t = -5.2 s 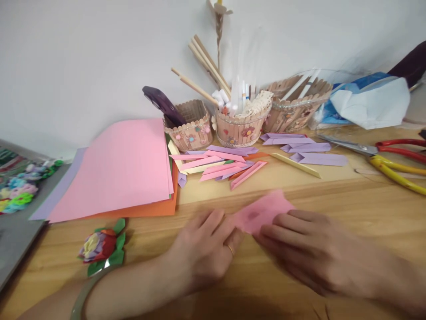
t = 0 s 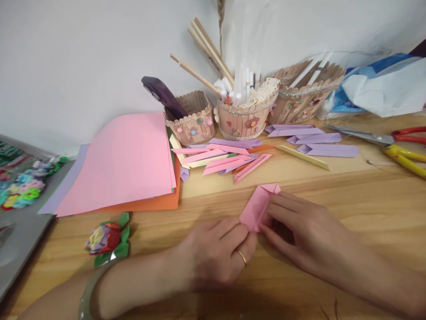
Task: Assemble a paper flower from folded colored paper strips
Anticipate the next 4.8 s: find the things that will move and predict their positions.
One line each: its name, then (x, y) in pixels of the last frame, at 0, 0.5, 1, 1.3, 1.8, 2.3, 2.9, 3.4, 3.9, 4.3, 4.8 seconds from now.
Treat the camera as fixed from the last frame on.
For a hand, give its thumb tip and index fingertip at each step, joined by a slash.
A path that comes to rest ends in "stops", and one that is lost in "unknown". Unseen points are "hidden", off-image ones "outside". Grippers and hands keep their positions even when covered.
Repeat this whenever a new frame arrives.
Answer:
pink paper folded into a strip: (259, 207) (259, 207) (260, 208) (258, 218) (281, 246) (280, 251) (280, 253) (280, 252) (281, 243) (258, 207) (258, 208)
left hand: (247, 244)/(256, 235) (248, 244)/(251, 237) (245, 245)/(248, 237) (240, 231)/(246, 220) (236, 237)/(253, 229) (237, 237)/(256, 224) (239, 237)/(259, 223) (241, 237)/(261, 224) (240, 235)/(255, 223) (234, 225)/(240, 217) (238, 221)/(242, 222)
right hand: (265, 221)/(266, 229) (265, 220)/(270, 228) (277, 230)/(265, 234) (272, 258)/(250, 237) (270, 210)/(268, 216) (285, 225)/(267, 224) (286, 234)/(270, 235) (294, 220)/(275, 226) (299, 222)/(289, 230) (294, 215)/(275, 207) (285, 214)/(274, 208)

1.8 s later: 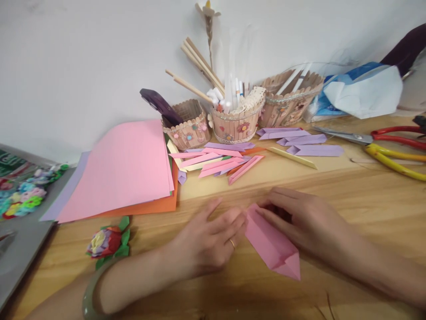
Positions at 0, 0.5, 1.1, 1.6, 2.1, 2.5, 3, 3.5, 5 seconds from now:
pink paper folded into a strip: (273, 242) (272, 245) (272, 247) (272, 247) (273, 238) (251, 206) stops
left hand: (232, 235)/(248, 227) (232, 235)/(250, 222) (234, 235)/(253, 221) (237, 235)/(255, 222) (235, 233)/(249, 222) (229, 224)/(235, 216) (233, 219)/(237, 220) (239, 214)/(237, 218) (235, 211)/(234, 216)
right hand: (262, 208)/(262, 214) (274, 220)/(260, 221) (275, 228)/(263, 232) (283, 216)/(266, 223) (287, 218)/(280, 226) (283, 212)/(266, 204) (276, 211)/(265, 206) (272, 207)/(270, 212) (265, 204)/(269, 210)

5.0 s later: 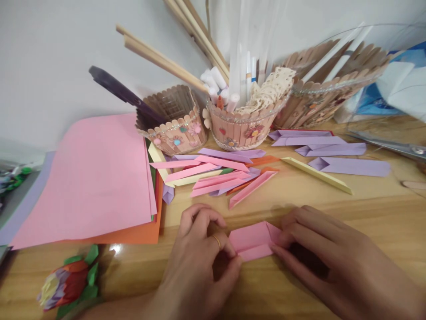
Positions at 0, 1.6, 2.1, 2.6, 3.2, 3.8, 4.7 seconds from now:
pink paper folded into a strip: (254, 241) (256, 245) (249, 290) (248, 269) (251, 263) (249, 254) (249, 251)
left hand: (235, 249)/(233, 258) (228, 290)/(238, 268) (236, 281)/(240, 244) (230, 269)/(238, 271) (233, 278)/(236, 279) (232, 266)/(235, 274) (226, 257)/(229, 267)

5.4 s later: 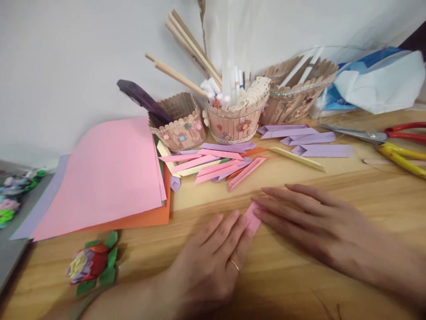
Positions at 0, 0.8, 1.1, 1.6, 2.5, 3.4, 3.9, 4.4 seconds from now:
pink paper folded into a strip: (251, 220) (252, 220) (251, 220) (254, 220) (253, 239) (246, 235) (247, 237) (248, 246)
left hand: (236, 255)/(252, 231) (240, 260)/(255, 236) (236, 258)/(252, 235) (237, 260)/(250, 238) (239, 254)/(248, 247) (230, 228)/(226, 233) (239, 233)/(231, 236) (247, 244)/(244, 247)
right hand: (292, 234)/(257, 215) (277, 246)/(249, 229) (277, 246)/(249, 228) (286, 228)/(259, 215) (273, 246)/(261, 236) (257, 221)/(262, 226) (255, 232)/(259, 232) (265, 247)/(256, 246)

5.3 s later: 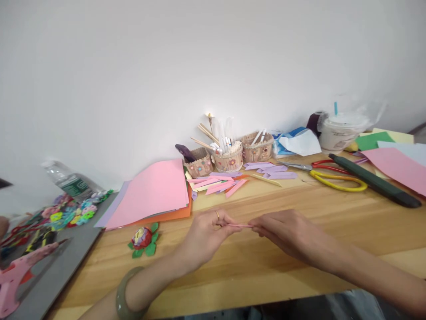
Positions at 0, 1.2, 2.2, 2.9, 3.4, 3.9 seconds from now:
pink paper folded into a strip: (240, 226) (238, 220) (235, 204) stops
bunch of folded pink paper strips: (220, 186) (220, 186) (238, 192) (246, 195) (246, 195) (248, 192)
left hand: (240, 225)/(239, 229) (221, 223)/(230, 227) (219, 194)/(226, 188) (208, 194)/(220, 196) unknown
right hand: (259, 225)/(254, 230) (256, 213)/(264, 231) (248, 188)/(240, 187) (258, 166)/(251, 164) unknown

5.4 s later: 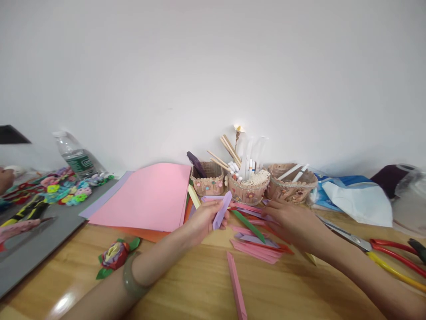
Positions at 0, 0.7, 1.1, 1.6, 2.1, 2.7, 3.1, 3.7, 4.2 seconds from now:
folded purple paper strip: (222, 211) (219, 212) (218, 212) (221, 212) (221, 210) (227, 209) (240, 226) (240, 230) (241, 224)
folded yellow paper strip: (308, 254) (308, 254) hidden hidden hidden (296, 227) (247, 224) (240, 224) (242, 217)
left hand: (224, 198)/(232, 205) (225, 202)/(229, 204) (221, 203)/(227, 203) (222, 203)/(229, 205) (226, 200)/(232, 203) (230, 201)/(235, 202) (248, 221)/(252, 225) (250, 225)/(250, 225) (245, 220)/(247, 214)
right hand: (266, 218)/(261, 217) (291, 214)/(298, 225) (272, 226)/(277, 238) (269, 223)/(273, 231) (264, 216)/(260, 225) (303, 222)/(310, 233) (247, 228)/(256, 244) (250, 231)/(247, 240) (250, 223)/(247, 232)

